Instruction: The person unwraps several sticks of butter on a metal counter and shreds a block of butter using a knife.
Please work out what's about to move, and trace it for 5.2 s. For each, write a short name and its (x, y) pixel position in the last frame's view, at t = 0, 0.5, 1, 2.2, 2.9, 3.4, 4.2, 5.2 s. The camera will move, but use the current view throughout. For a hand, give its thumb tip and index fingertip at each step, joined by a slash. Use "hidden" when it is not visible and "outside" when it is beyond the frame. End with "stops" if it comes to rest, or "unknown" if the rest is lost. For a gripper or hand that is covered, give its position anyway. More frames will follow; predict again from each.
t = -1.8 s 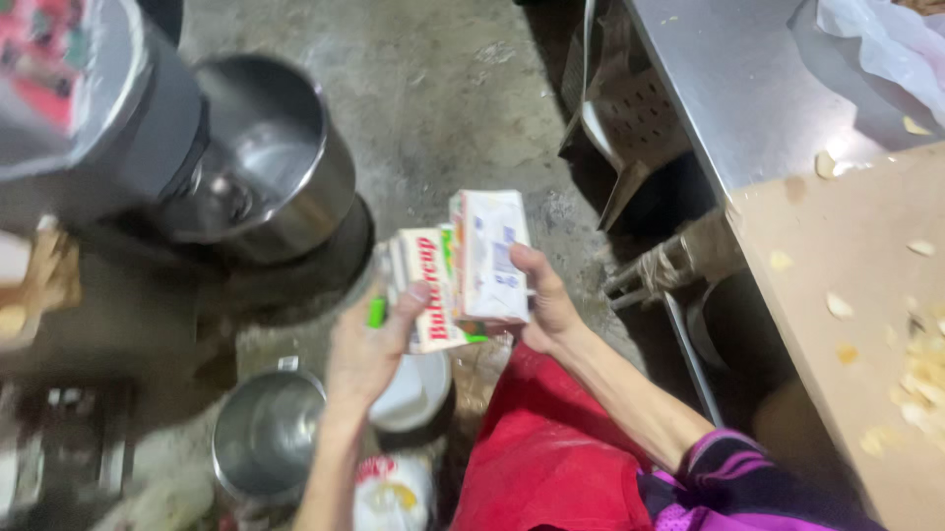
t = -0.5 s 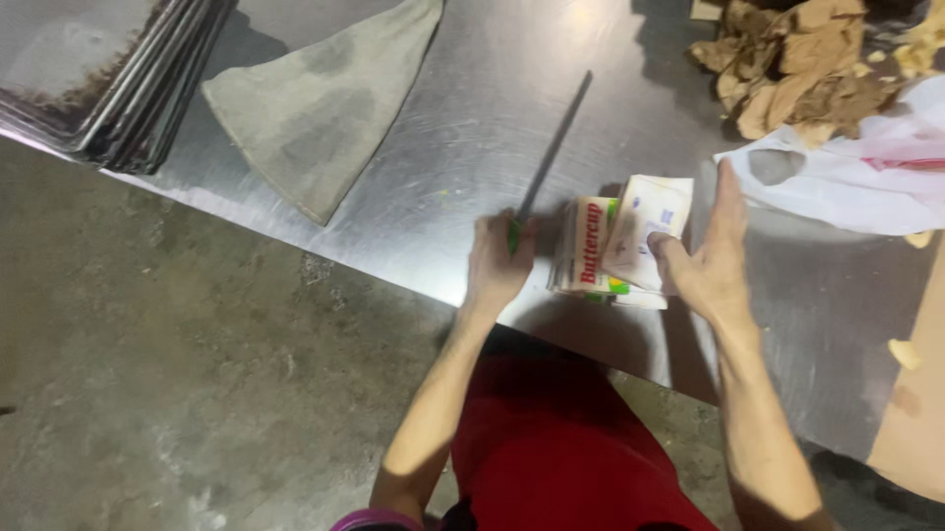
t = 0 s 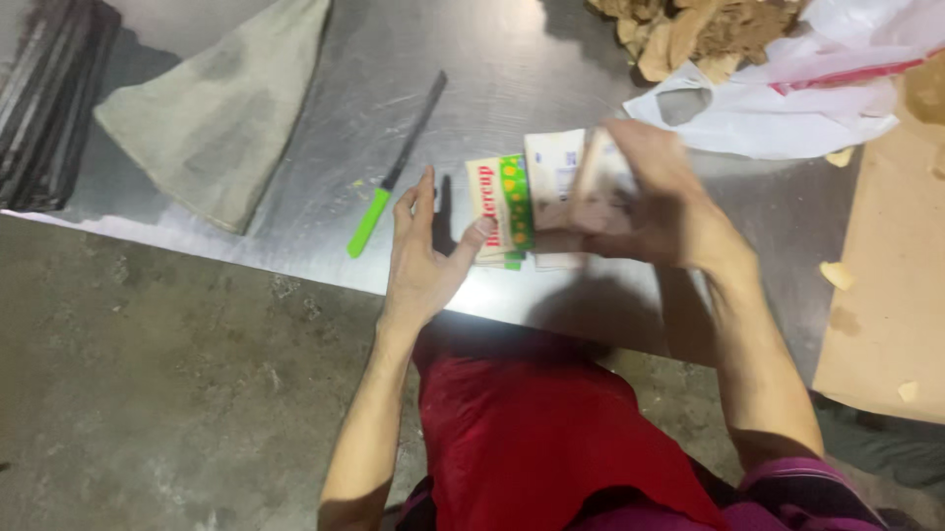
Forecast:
butter block in white paper wrapper: hidden hidden hidden (497, 207) (470, 204) (426, 203) (432, 222) (432, 222)
green Buttercup butter block: hidden hidden hidden hidden hidden hidden (521, 221) (308, 156)
white and green wrapped butter block: hidden hidden hidden hidden (509, 219) (509, 219) (495, 112) (437, 111)
white wrapped butter block: hidden (516, 214) (516, 214) (444, 120) (443, 149) stops
white and green wrapped butter block: (499, 207) (437, 166) (493, 110) (519, 126) stops
white wrapped butter block: (554, 177) (554, 177) (637, 119) (581, 118) stops
white wrapped butter block: hidden (582, 218) (582, 218) (643, 168) (630, 165) stops
white wrapped butter block: (602, 184) (683, 203) stops
white wrapped butter block: hidden hidden hidden hidden (569, 215) (569, 215) (713, 233) (742, 256)
white wrapped butter block: hidden hidden hidden (551, 189) (622, 185) (740, 228) (799, 221) (764, 169)
left hand: (485, 232)/(423, 174) (438, 191)/(421, 134) (474, 102)/(509, 106) (441, 105)/(441, 88) (476, 237)/(473, 174) (431, 216)/(407, 163) (480, 101)/(480, 79) (328, 198)/(273, 114)
right hand: (587, 254)/(597, 137) (594, 248)/(646, 109) (619, 183)/(645, 60) (639, 212)/(631, 120) (614, 232)/(617, 127) (676, 266)/(763, 169) (677, 295)/(717, 195) (729, 202)/(788, 113)

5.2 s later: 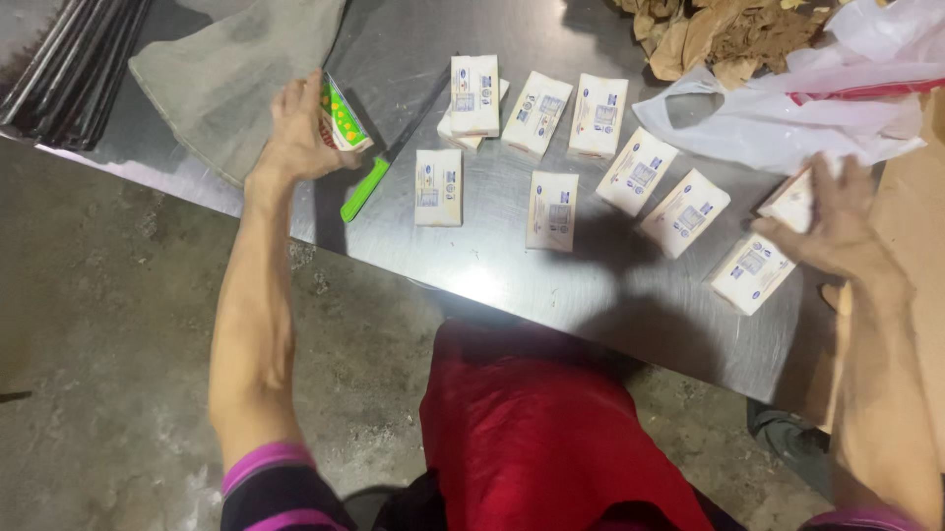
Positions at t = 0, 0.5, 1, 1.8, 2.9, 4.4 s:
butter block in white paper wrapper: (437, 187) (437, 187) (437, 187) (494, 225) (502, 251) (483, 280)
green Buttercup butter block: (341, 118) (356, 151) stops
white and green wrapped butter block: (474, 94) (485, 94) (408, 96) stops
white wrapped butter block: (794, 202) (810, 224) stops
white wrapped butter block: (552, 209) (552, 209) (571, 215) (597, 215) stops
left hand: (354, 163)/(314, 71) (519, 130)/(472, 55) (440, 157)/(415, 131) (486, 261)/(468, 224) (493, 256)/(486, 247) (489, 251)/(501, 235)
right hand: (753, 231)/(830, 150) (564, 234)/(581, 194) (555, 238)/(577, 193) (495, 255)/(506, 220) (530, 277)/(524, 279) (532, 257)/(517, 240)

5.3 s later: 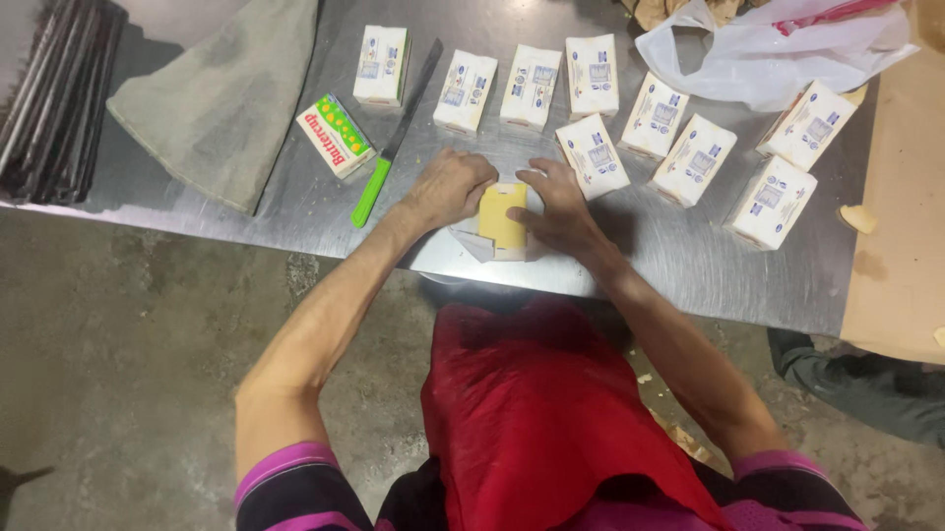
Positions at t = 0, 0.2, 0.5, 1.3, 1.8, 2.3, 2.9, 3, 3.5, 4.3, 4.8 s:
butter block in white paper wrapper: (502, 217) (501, 210) (496, 221) (500, 226) (496, 227) (500, 226) (501, 230) (498, 221) (500, 233) (484, 203) (481, 221)
left hand: (485, 190)/(487, 188) (487, 171)/(488, 169) (503, 192)/(503, 180) (490, 197)/(493, 191) (490, 212)/(491, 196) (479, 191)/(484, 182) (492, 214)/(487, 202) (497, 221)/(491, 205) (461, 154)/(472, 153) (462, 246)/(460, 240) (460, 271)/(464, 263)
right hand: (512, 215)/(520, 173) (517, 215)/(523, 175) (512, 219)/(521, 187) (512, 225)/(522, 195) (510, 221)/(521, 193) (511, 222)/(521, 193) (511, 219)/(523, 192) (514, 211)/(523, 189) (509, 222)/(520, 197) (499, 254)/(507, 209) (520, 261)/(524, 255)

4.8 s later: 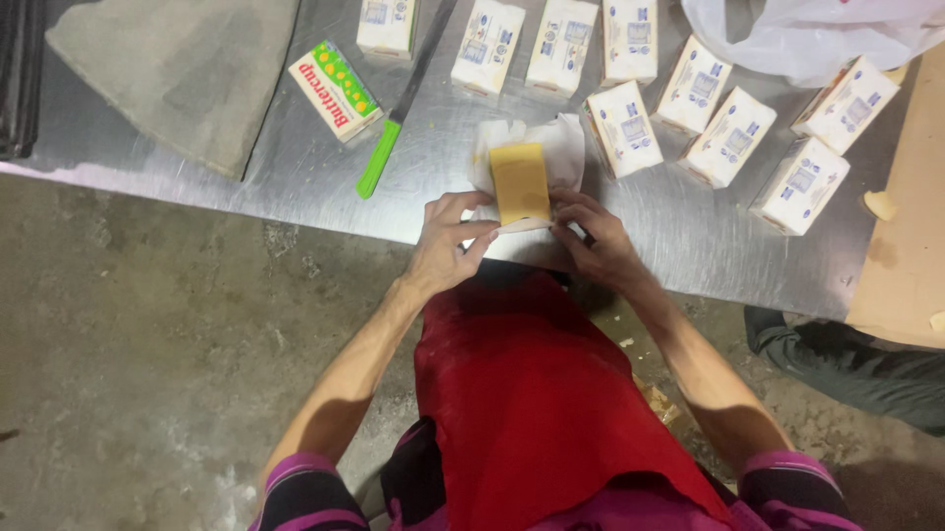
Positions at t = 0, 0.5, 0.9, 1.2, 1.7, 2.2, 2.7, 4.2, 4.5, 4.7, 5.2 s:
green-handled knife: (406, 99) (406, 99) (406, 99) (406, 99) (440, 103) (426, 140) (517, 239) (551, 249) stops
butter block in white paper wrapper: (520, 183) (521, 182) (523, 183) (527, 180) (511, 185) (531, 218) (563, 229) (549, 236) stops
left hand: (494, 237)/(498, 229) (495, 246)/(495, 234) (479, 182)/(482, 162) (469, 154)/(461, 132) (451, 158)/(446, 130) (417, 200)/(412, 198) (501, 273)/(499, 294) (544, 269)/(536, 290) (540, 281)/(533, 307) (541, 277)/(530, 302) (544, 277)/(536, 292)
right hand: (556, 230)/(561, 224) (551, 245)/(562, 238) (549, 229)/(557, 212) (541, 225)/(563, 196) (530, 207)/(526, 139) (551, 248)/(568, 203) (574, 277)/(582, 207) (528, 164)/(512, 122) (530, 163)/(514, 126) (533, 166)/(523, 130) (534, 168)/(526, 132)

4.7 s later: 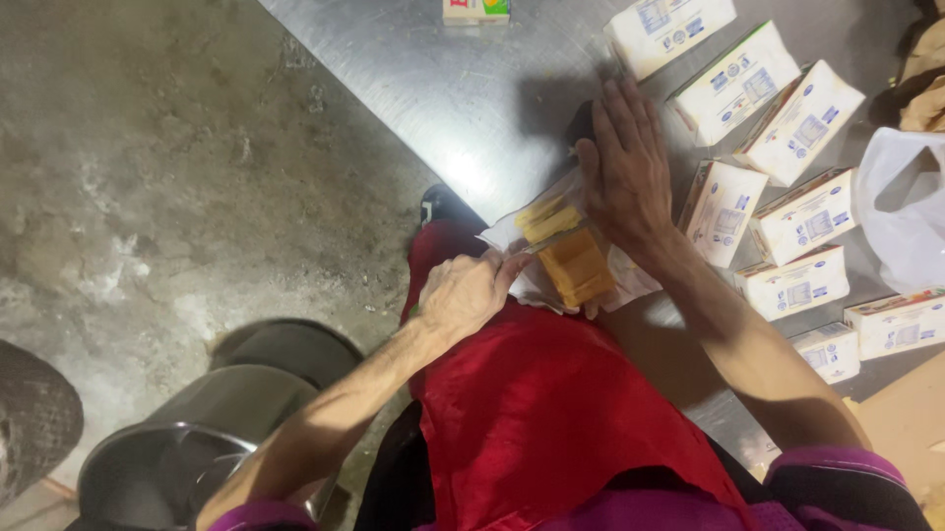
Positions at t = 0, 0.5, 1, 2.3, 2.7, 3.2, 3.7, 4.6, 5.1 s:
green-handled knife: (543, 243) (546, 245) (550, 242) (542, 225) (537, 215) (536, 218) (535, 217) (547, 240) (544, 223)
left hand: (523, 259)/(496, 273) (524, 260)/(506, 266) (529, 257)/(509, 278) (513, 246)/(491, 253) (516, 233)/(494, 246) (515, 242)/(497, 263) (516, 240)/(489, 256) (530, 260)/(510, 277) (524, 246)/(506, 262)
right hand: (586, 146)/(601, 101) (586, 148)/(602, 106) (586, 144)/(600, 103) (576, 163)/(585, 165) (572, 120)/(571, 93) (554, 119)/(571, 57) (555, 114)/(569, 49) (571, 122)/(585, 59) (583, 103)/(602, 39)

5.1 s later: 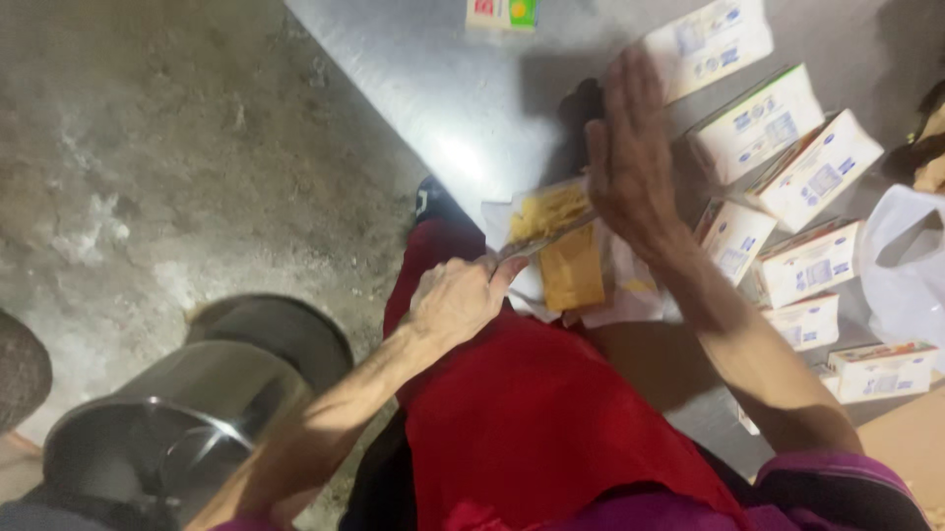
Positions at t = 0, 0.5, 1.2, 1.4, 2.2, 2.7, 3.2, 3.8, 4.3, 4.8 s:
green-handled knife: (540, 240) (547, 241) (550, 227) (553, 220) (542, 245) (538, 248) (546, 244) (545, 229) (543, 234) (537, 230)
left hand: (517, 260)/(498, 275) (522, 259)/(494, 270) (527, 246)/(497, 283) (535, 237)/(497, 262) (516, 265)/(501, 290) (520, 273)/(497, 313) (521, 266)/(493, 308) (518, 254)/(501, 274) (519, 257)/(493, 278) (516, 249)/(491, 272)
right hand: (592, 126)/(618, 65) (594, 129)/(618, 79) (601, 118)/(609, 79) (599, 111)/(606, 75) (568, 149)/(585, 97) (576, 142)/(604, 95) (580, 143)/(601, 92) (591, 128)/(601, 84) (579, 124)/(598, 75) (600, 105)/(620, 59)

